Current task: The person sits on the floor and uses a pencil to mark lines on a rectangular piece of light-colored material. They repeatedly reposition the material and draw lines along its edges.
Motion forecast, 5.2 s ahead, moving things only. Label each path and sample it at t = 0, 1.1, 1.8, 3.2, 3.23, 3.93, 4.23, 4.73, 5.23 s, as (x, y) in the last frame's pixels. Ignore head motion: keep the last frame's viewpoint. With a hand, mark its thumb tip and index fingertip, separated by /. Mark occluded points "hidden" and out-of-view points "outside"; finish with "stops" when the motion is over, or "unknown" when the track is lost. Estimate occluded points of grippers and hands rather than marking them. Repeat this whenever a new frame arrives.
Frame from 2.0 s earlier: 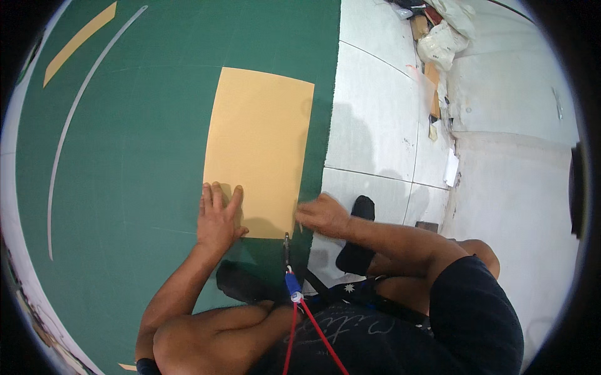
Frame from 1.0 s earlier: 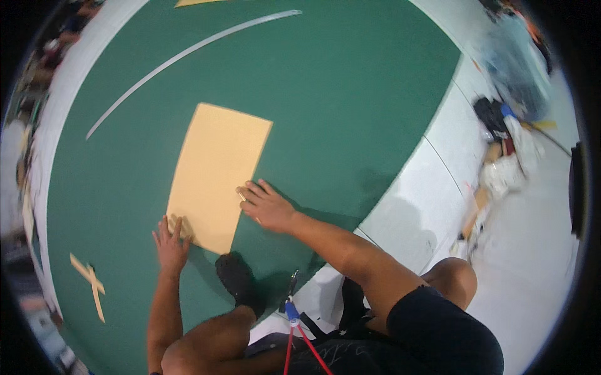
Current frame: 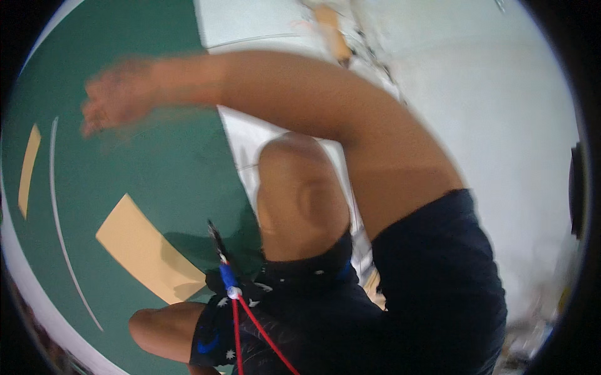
tan rectangular pattern sheet: (148, 255) (148, 255) (148, 255) (148, 255) (148, 255) (148, 255) (148, 255) (161, 259) (195, 278)
small brass-colored tin can: hidden (352, 222) (376, 147) (381, 142) stops
left hand: (180, 325)/(172, 323) (143, 229)/(136, 217) (148, 257)/(137, 242) (187, 324)/(167, 315) (190, 335)/(172, 327) outside (220, 349)/(214, 352) (202, 340)/(195, 347) (199, 342)/(191, 348)
right hand: (90, 139)/(92, 127) (346, 215)/(353, 227) (370, 151)/(395, 148) (215, 180)/(211, 162) (213, 189)/(205, 168) (208, 181)/(198, 161) (207, 173)/(196, 155) (199, 275)/(184, 247) (226, 298)/(216, 275)

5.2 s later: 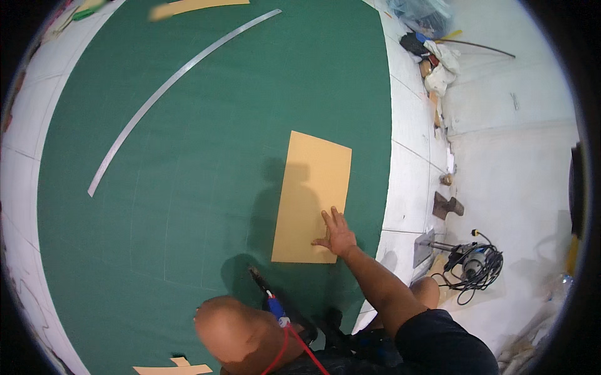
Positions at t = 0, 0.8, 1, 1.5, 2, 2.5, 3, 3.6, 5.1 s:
tan rectangular pattern sheet: (312, 198) (296, 195) (298, 194) (311, 206) (282, 224) (286, 220) stops
left hand: (206, 307)/(188, 309) (138, 306)/(121, 292) (148, 263)/(132, 242) (219, 228)/(219, 201) (242, 232)/(252, 192) (243, 227)/(252, 186) stops
right hand: (314, 244)/(324, 212) (292, 237)/(307, 204) (294, 235)/(311, 203) (304, 245)/(326, 218) (281, 264)/(305, 239) (284, 258)/(308, 236) stops

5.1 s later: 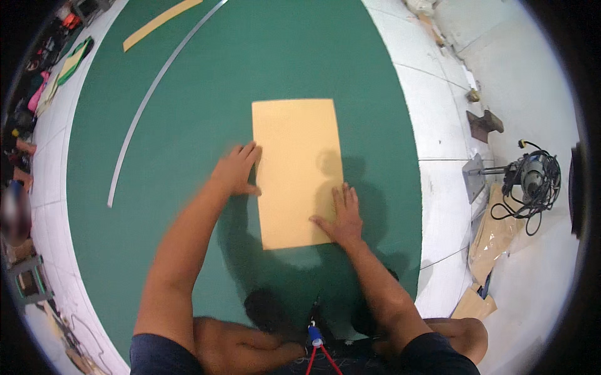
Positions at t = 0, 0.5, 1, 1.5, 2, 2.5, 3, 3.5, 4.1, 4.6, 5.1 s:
thin yellow pencil: hidden hidden hidden hidden hidden hidden hidden hidden (326, 199) (276, 250) (277, 246)
left hand: (254, 194)/(256, 148) (254, 197)/(255, 150) (258, 198)/(259, 152) (258, 199)/(258, 152) (256, 200)/(255, 153) (254, 200)/(253, 154) (254, 201)/(253, 155) (262, 197)/(272, 160) (266, 230)/(283, 182) unknown
right hand: (312, 219)/(337, 188) (323, 198)/(339, 178) (335, 197)/(345, 180) (336, 197)/(347, 180) (332, 199)/(342, 181) (331, 201)/(341, 184) (331, 203)/(339, 185) (333, 189)/(340, 173) (319, 202)/(320, 199) (276, 253)/(274, 247) (280, 252)/(279, 245)

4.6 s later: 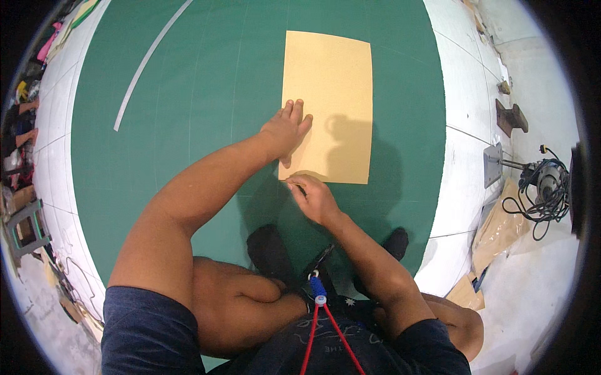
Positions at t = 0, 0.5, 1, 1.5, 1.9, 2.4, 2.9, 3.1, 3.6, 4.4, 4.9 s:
thin yellow pencil: (292, 184) (292, 181) (328, 185) (378, 187) (376, 185) (368, 182) (381, 92) (379, 58) (376, 48) (367, 182) (366, 170)
right hand: (292, 187)/(290, 181) (295, 188)/(294, 181) (325, 188)/(324, 182) (372, 189)/(370, 184) (374, 187)/(373, 182) (368, 186)/(368, 180) (379, 94)/(375, 90) (378, 58)/(373, 58) (375, 47)/(372, 46) (369, 191)/(367, 181) (368, 176)/(366, 170)

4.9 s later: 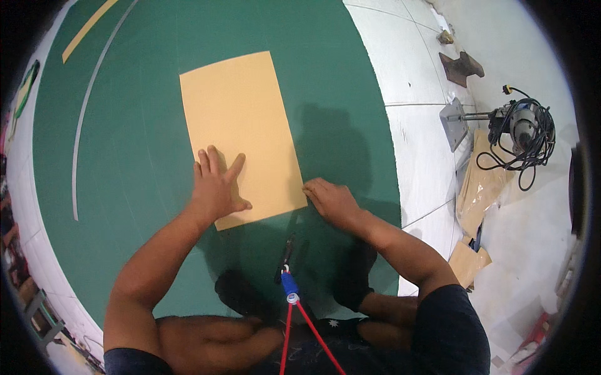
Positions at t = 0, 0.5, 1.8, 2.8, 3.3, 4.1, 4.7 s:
tan rectangular pattern sheet: (242, 139) (242, 139) (242, 139) (236, 138) (246, 143) (257, 154) (260, 158)
thin yellow pencil: (305, 188) (314, 97) (306, 201) (300, 154) (317, 154) (320, 166) (319, 175)
right hand: (309, 194)/(306, 188) (314, 100)/(315, 98) (311, 195)/(305, 190) (302, 165)/(306, 158) (311, 169)/(310, 171) (316, 182)/(314, 187) (319, 190)/(321, 195)

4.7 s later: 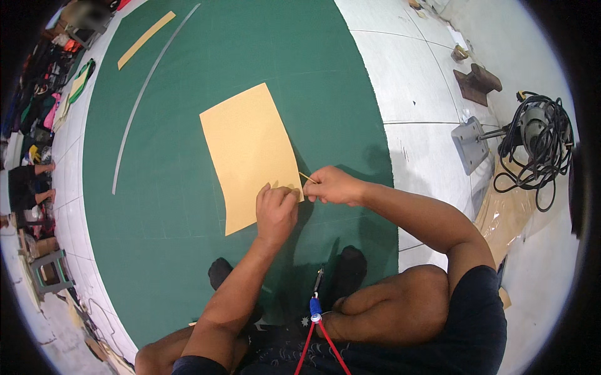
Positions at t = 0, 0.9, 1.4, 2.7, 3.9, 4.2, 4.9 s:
tan rectangular pattern sheet: (250, 156) (260, 152) (251, 148) (249, 117) (328, 136) stops
thin yellow pencil: (307, 178) (311, 182) (334, 177) hidden (367, 199) hidden hidden
left hand: (293, 201)/(297, 193) (301, 202)/(304, 196) (287, 202)/(288, 198) (186, 136)/(178, 137) (303, 199)/(297, 195) (300, 199)/(294, 198) (295, 185)/(291, 142)
right hand: (304, 191)/(308, 197) (309, 194)/(317, 200) (334, 188)/(341, 194) unknown

